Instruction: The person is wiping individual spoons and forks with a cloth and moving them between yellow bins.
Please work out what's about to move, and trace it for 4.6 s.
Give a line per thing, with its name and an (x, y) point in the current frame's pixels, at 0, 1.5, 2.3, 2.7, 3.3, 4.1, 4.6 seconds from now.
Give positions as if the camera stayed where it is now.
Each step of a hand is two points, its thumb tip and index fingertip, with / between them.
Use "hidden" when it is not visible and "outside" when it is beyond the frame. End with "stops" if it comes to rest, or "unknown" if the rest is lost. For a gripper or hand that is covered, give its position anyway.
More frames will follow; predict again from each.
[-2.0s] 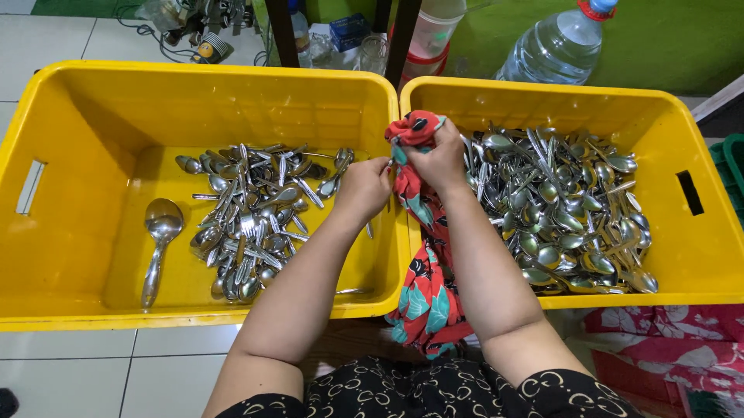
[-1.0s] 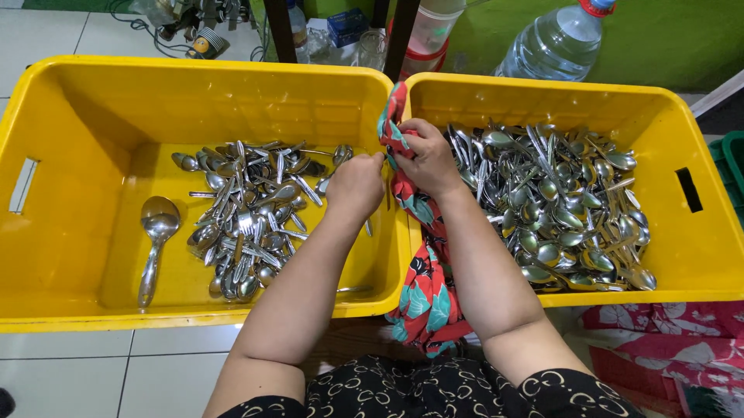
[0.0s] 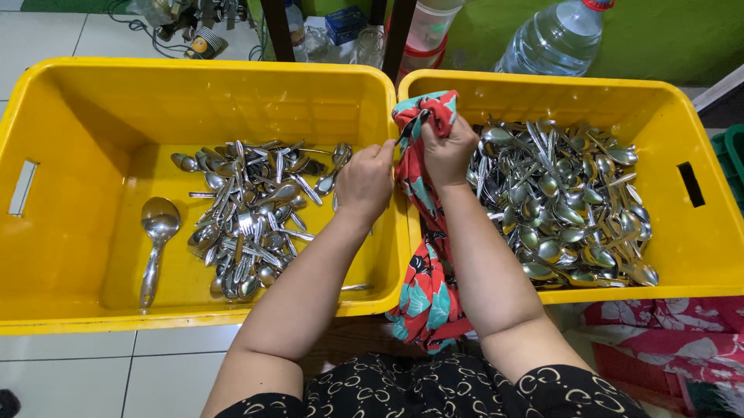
red and teal floral cloth: (427, 226) (428, 242) (430, 237) (429, 234) (433, 224) (433, 234) (432, 231)
steel spoon: (398, 140) (406, 132) (405, 132) (408, 137) (401, 133) (417, 141) (422, 153)
left hand: (386, 162)/(392, 141) (391, 157)/(400, 150) (392, 153)/(401, 151) (397, 156)/(405, 154) (391, 154)/(403, 155) (404, 166)/(412, 172) (411, 169)/(411, 176)
right hand: (424, 121)/(423, 114) (413, 134)/(421, 136) (429, 121)/(427, 136) (436, 116)/(440, 130) (438, 119)/(448, 103) (427, 125)/(431, 108) (460, 112)/(447, 124)

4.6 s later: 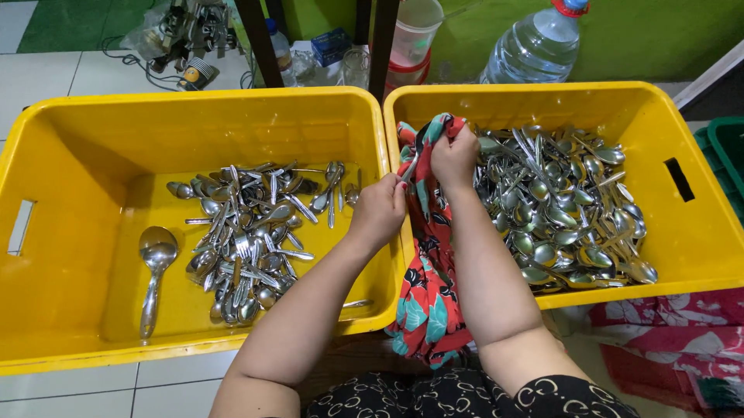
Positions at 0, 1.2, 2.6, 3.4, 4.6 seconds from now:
steel spoon: (412, 168) (408, 170) (404, 163) (395, 141) (401, 145)
left hand: (401, 185)/(403, 192) (398, 185)/(401, 194) (394, 184)/(397, 192) (380, 171)/(388, 182) (389, 179)/(395, 189)
right hand: (446, 126)/(434, 139) (428, 130)/(423, 137) (443, 128)/(425, 140) (453, 123)/(439, 118) (400, 143)/(406, 129)

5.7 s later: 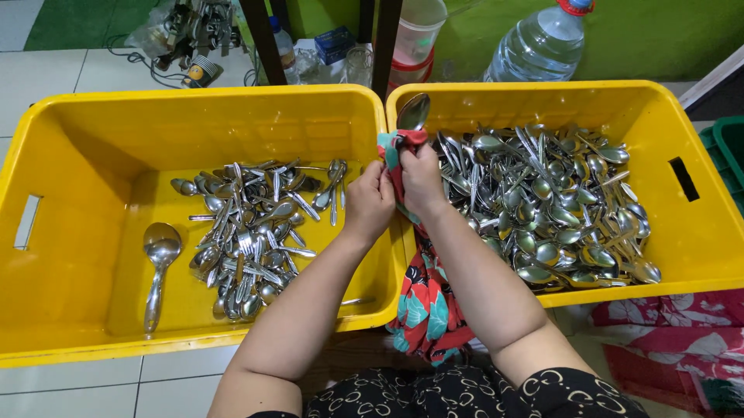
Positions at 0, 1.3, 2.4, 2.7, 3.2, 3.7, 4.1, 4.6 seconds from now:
red and teal floral cloth: (424, 258) (422, 246) (425, 249) (417, 257) (423, 249) (417, 258) (413, 258) (402, 242)
steel spoon: (403, 137) (404, 132) (327, 165) (360, 183) (330, 167) (310, 171) hidden hidden
left hand: (386, 172)/(391, 180) (399, 163)/(392, 160) (307, 132)/(321, 141) (348, 147)/(355, 162) (312, 132)/(324, 143) (282, 131)/(297, 141) (263, 126)/(285, 130) (279, 192)/(276, 198)
right hand: (399, 144)/(397, 136) (413, 139)/(406, 145) (342, 201)/(341, 217) (359, 177)/(358, 192) (342, 196)/(343, 216) (338, 206)/(340, 224) (372, 161)/(362, 171) (380, 163)/(374, 167)

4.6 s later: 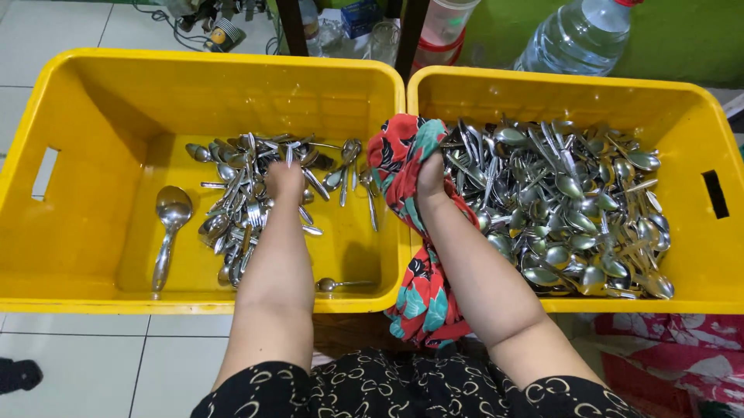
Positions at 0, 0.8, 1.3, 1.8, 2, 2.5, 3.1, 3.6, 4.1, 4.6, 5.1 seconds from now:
red and teal floral cloth: (418, 230) (420, 223) (420, 227) (420, 227) (420, 227) (420, 229) (428, 234) (433, 229) stops
steel spoon: hidden hidden hidden hidden hidden hidden (381, 150) (409, 149) (408, 140) (414, 157) (407, 150)
left hand: (296, 166)/(293, 172) (296, 200)/(273, 183) (317, 204)/(318, 205) (359, 209)/(347, 210) (349, 198)/(340, 195) (365, 194)/(356, 189) (386, 159)/(392, 162) (405, 165)/(405, 177) (404, 165)/(405, 176) (411, 172)/(407, 184) (402, 162)/(401, 176)
right hand: (404, 146)/(398, 150) (403, 146)/(400, 141) (402, 150)/(402, 139) (400, 153)/(402, 136) (399, 154)/(401, 134) (396, 156)/(399, 130) (393, 148)/(393, 129) (418, 126)/(414, 136) (416, 152)/(407, 125) (426, 134)/(425, 122) (415, 154)/(411, 135)

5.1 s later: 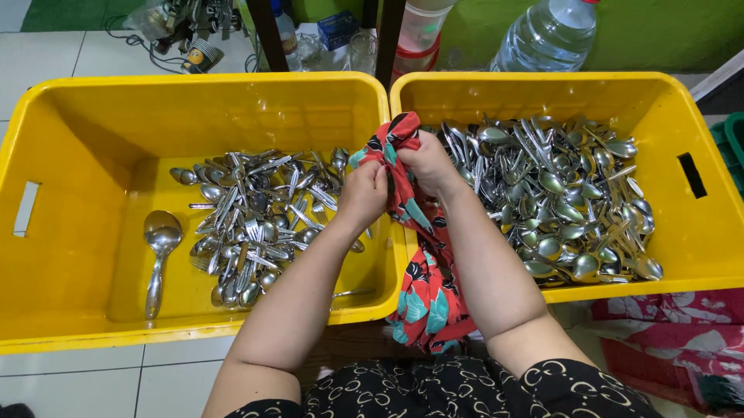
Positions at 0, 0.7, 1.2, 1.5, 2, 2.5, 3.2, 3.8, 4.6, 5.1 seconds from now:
steel spoon: (388, 157) (394, 166) (397, 168) (393, 162) (385, 140) (387, 143) (393, 168) (391, 152) (390, 139) (391, 145)
right hand: (396, 160)/(391, 142) (404, 140)/(407, 128) (423, 126)/(425, 129) (419, 131)/(414, 130) (398, 146)/(388, 155) (391, 156)/(388, 136) (416, 123)/(416, 134) (417, 135)/(405, 142) (402, 144)/(400, 152) (415, 137)/(410, 143)

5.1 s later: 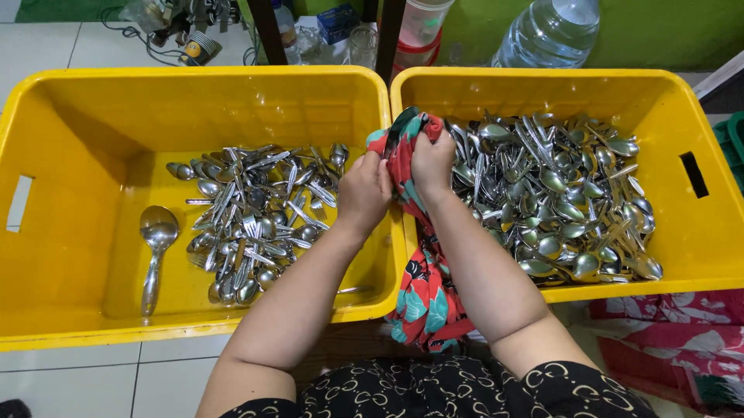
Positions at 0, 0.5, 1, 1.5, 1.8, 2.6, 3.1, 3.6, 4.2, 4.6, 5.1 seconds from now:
red and teal floral cloth: (423, 232) (425, 228) (425, 229) (424, 247) (427, 233) (425, 243) (427, 233) (422, 253) (427, 232) (422, 243) (424, 232)
left hand: (385, 161)/(379, 175) (394, 168)/(385, 177) (394, 167)/(385, 178) (388, 161)/(381, 174) (397, 167)/(389, 176) (394, 163)/(386, 174) (396, 168)/(387, 179) (388, 162)/(382, 175) (398, 170)/(389, 182) (391, 166)/(384, 178) (392, 168)/(384, 178)
right hand: (416, 134)/(411, 139) (428, 123)/(425, 124) (434, 124)/(437, 127) (408, 138)/(412, 143) (433, 118)/(438, 128) (417, 134)/(421, 142) (432, 122)/(434, 132) (398, 146)/(401, 154) (430, 122)/(434, 130) (413, 133)/(414, 141) (414, 130)/(418, 117)

